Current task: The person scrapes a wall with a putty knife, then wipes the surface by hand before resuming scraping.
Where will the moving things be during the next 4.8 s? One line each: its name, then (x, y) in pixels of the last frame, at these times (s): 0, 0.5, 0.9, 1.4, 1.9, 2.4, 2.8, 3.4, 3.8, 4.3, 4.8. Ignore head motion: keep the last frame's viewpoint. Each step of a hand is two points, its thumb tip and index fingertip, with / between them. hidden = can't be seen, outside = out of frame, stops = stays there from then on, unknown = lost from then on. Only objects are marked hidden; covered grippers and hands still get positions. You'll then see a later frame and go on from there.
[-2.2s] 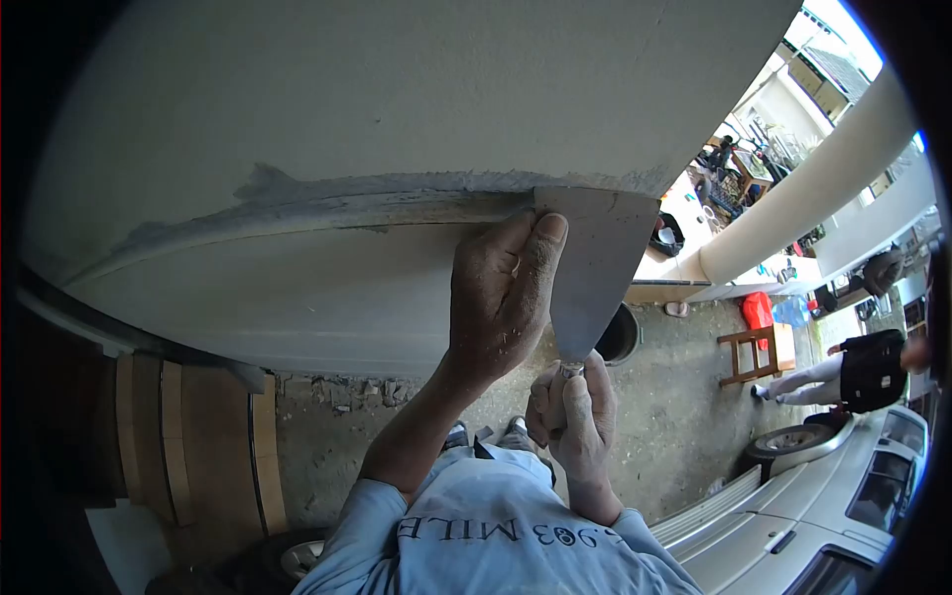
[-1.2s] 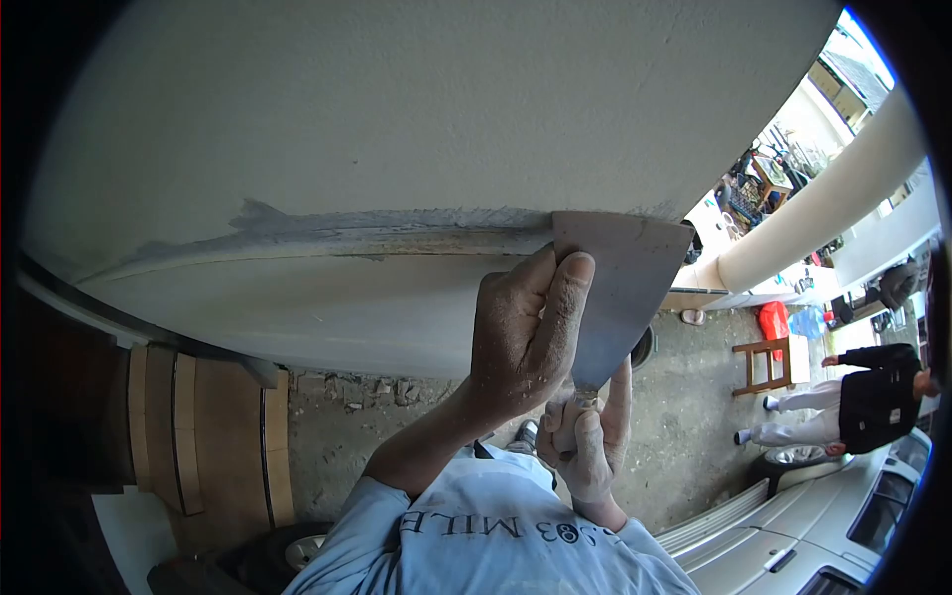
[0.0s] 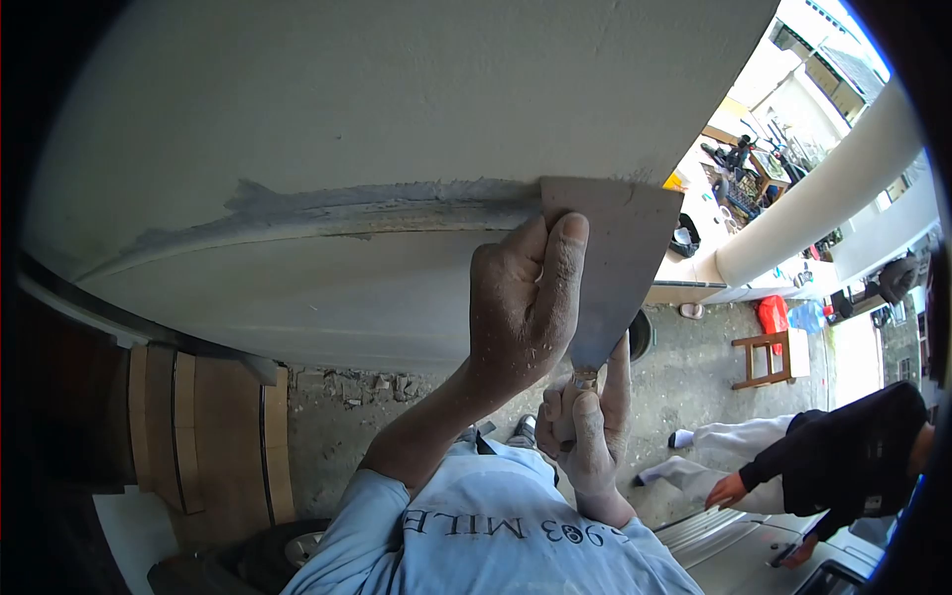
wide metal putty knife: (607, 283) (606, 299) (606, 308) (614, 297) (612, 302) (613, 297) stops
left hand: (575, 224)/(593, 248) (580, 237)/(594, 262) (581, 244)/(594, 273) (588, 263)/(599, 287) (593, 264)/(598, 292) (592, 257)/(588, 306) (587, 253)/(591, 296) (583, 266)/(592, 297) (582, 248)/(599, 267) (582, 258)/(595, 283) (583, 251)/(593, 294)
right hand: (589, 390)/(610, 321) (585, 405)/(609, 337) (586, 413)/(609, 343) (590, 407)/(621, 341) (588, 408)/(617, 341) (594, 403)/(625, 336) (595, 403)/(627, 335) (595, 409)/(617, 342) (594, 405)/(630, 336) (595, 408)/(625, 341) (597, 404)/(637, 335)

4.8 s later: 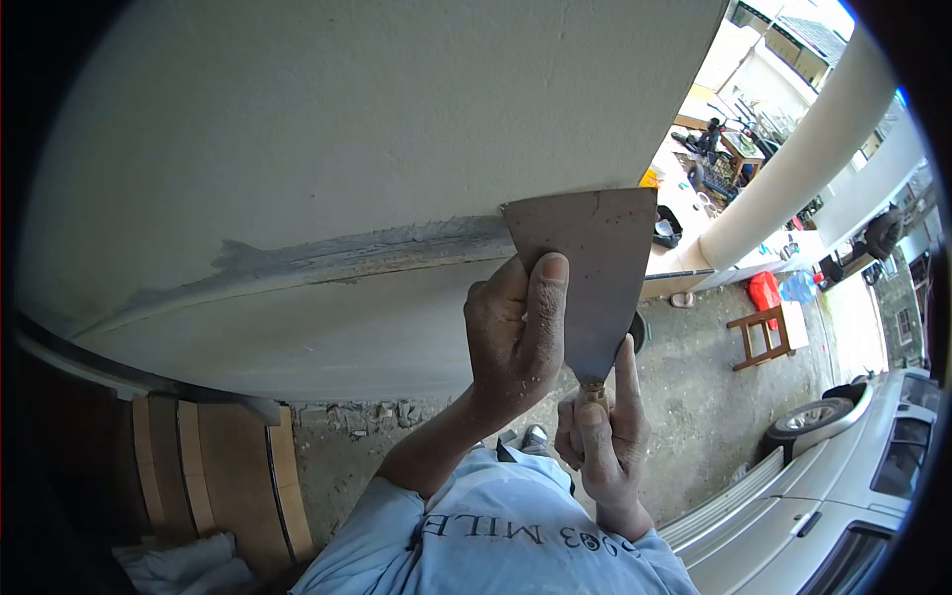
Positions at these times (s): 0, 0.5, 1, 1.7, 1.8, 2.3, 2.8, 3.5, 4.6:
wide metal putty knife: (592, 297) (592, 296) (594, 303) (601, 307) (603, 308) (605, 311) (609, 310) (620, 303) (625, 312)
left hand: (556, 262)/(573, 301) (553, 268)/(574, 279) (556, 267)/(576, 281) (577, 267)/(590, 295) (578, 270)/(590, 297) (582, 268)/(593, 285) (588, 270)/(597, 289) (600, 264)/(602, 294) (606, 265)/(612, 292)
right hand: (592, 406)/(623, 334) (598, 403)/(625, 334) (593, 409)/(615, 337) (594, 413)/(619, 345) (595, 405)/(621, 340) (593, 411)/(617, 344) (597, 415)/(622, 348) (604, 414)/(630, 349) (616, 415)/(640, 350)

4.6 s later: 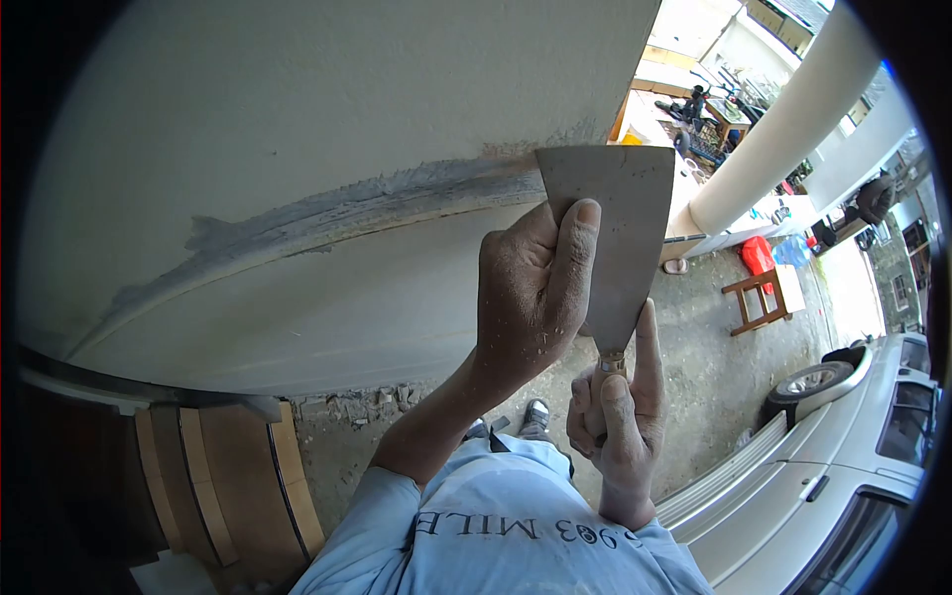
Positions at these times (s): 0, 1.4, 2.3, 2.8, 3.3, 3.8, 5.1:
wide metal putty knife: (616, 259) (618, 257) (608, 244) (595, 252) (593, 244) stops
left hand: (590, 205)/(600, 236) (594, 214)/(606, 244) (578, 196)/(595, 227) (563, 202)/(584, 236) (559, 216)/(581, 232) (570, 209)/(587, 224) (556, 209)/(574, 228)
right hand: (616, 372)/(636, 302) (616, 376)/(638, 304) (613, 368)/(631, 292) (600, 373)/(624, 297) (598, 371)/(609, 295) (606, 362)/(622, 287) (598, 374)/(622, 295)

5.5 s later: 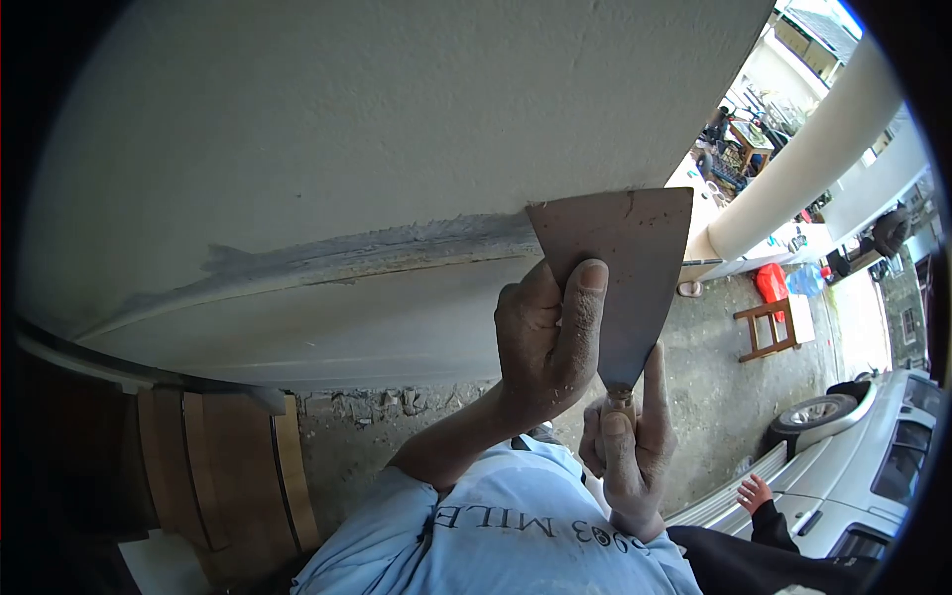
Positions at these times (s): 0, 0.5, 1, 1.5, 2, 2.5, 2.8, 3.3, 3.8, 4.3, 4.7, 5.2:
left hand: (592, 272)/(605, 289) (591, 276)/(603, 284) (584, 278)/(605, 284) (578, 275)/(599, 285) (576, 276)/(590, 288) (569, 271)/(585, 283) (571, 274)/(585, 279) (585, 273)/(594, 290) (599, 259)/(607, 275) (617, 272)/(622, 288) (621, 271)/(631, 288) (624, 267)/(629, 285)
right hand: (613, 421)/(645, 346) (617, 428)/(650, 350) (616, 429)/(652, 352) (611, 422)/(647, 348) (596, 418)/(631, 345) (597, 416)/(633, 339) (604, 415)/(634, 341) (602, 414)/(627, 340) (603, 412)/(632, 338) (618, 414)/(648, 342) (616, 417)/(642, 345) (624, 412)/(655, 340)

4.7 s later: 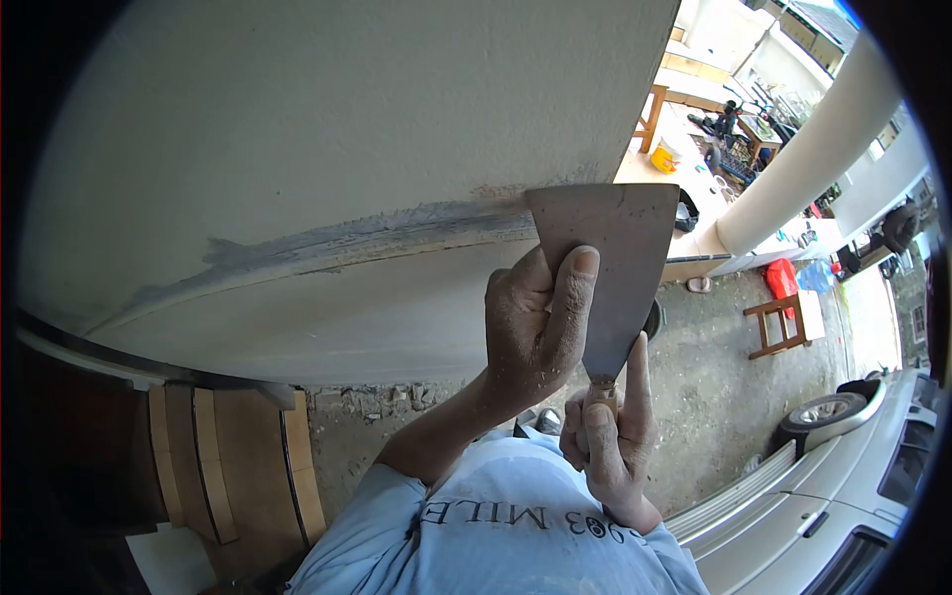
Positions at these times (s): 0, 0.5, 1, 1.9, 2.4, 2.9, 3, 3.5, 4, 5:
wide metal putty knife: (613, 292) (613, 286) (613, 281) (623, 279) (635, 281) (633, 291) (637, 282) (642, 292) (640, 286) (659, 273)
left hand: (585, 255)/(600, 273) (587, 250)/(598, 269) (589, 247)/(605, 267) (596, 240)/(611, 257) (615, 241)/(623, 258) unknown
right hand: (596, 406)/(625, 334) (603, 401)/(638, 329) (601, 401)/(636, 323) (609, 394)/(639, 323) (622, 395)/(654, 320) (625, 403)/(654, 332) (623, 393)/(654, 321) (631, 406)/(657, 333) (634, 406)/(662, 332) (643, 390)/(674, 317)

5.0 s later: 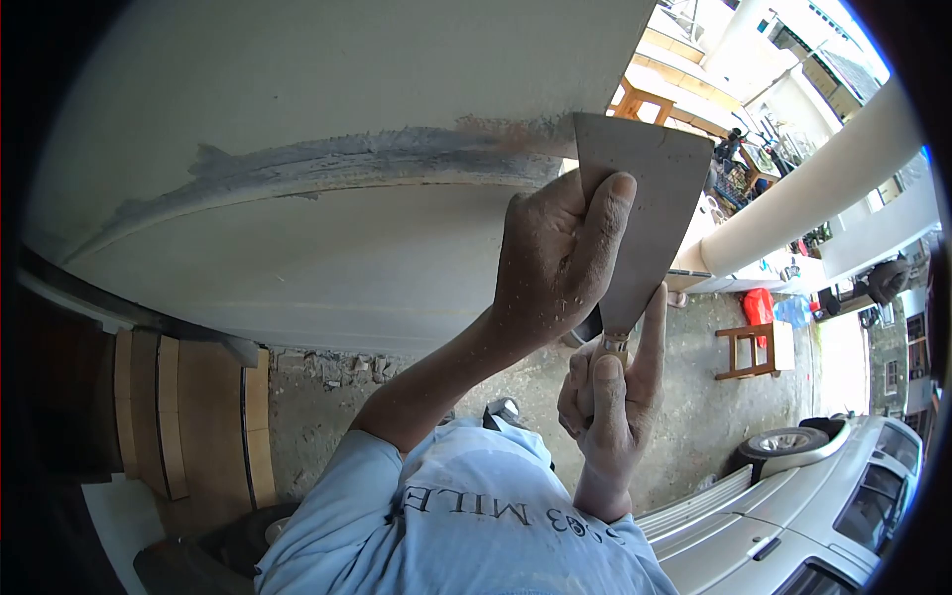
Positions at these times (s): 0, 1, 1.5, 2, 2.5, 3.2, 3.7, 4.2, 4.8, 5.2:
wide metal putty knife: (637, 238) (643, 247) (637, 256) (634, 243) (634, 231) (604, 243) (595, 234) (594, 230) (592, 233) (596, 250)
left hand: (624, 182)/(630, 209) (630, 192)/(639, 207) (626, 204)/(632, 224) (620, 199)/(632, 217) (622, 185)/(633, 199) (575, 196)/(591, 212) (566, 185)/(586, 199) (566, 178)/(587, 207) (560, 186)/(581, 200) (561, 194)/(581, 219)
right hand: (608, 360)/(648, 294) (609, 367)/(649, 304) (607, 376)/(644, 310) (607, 361)/(644, 296) (606, 354)/(645, 289) (582, 366)/(628, 299) (571, 369)/(616, 300) (570, 360)/(614, 288) (561, 363)/(609, 295) (569, 385)/(619, 312)

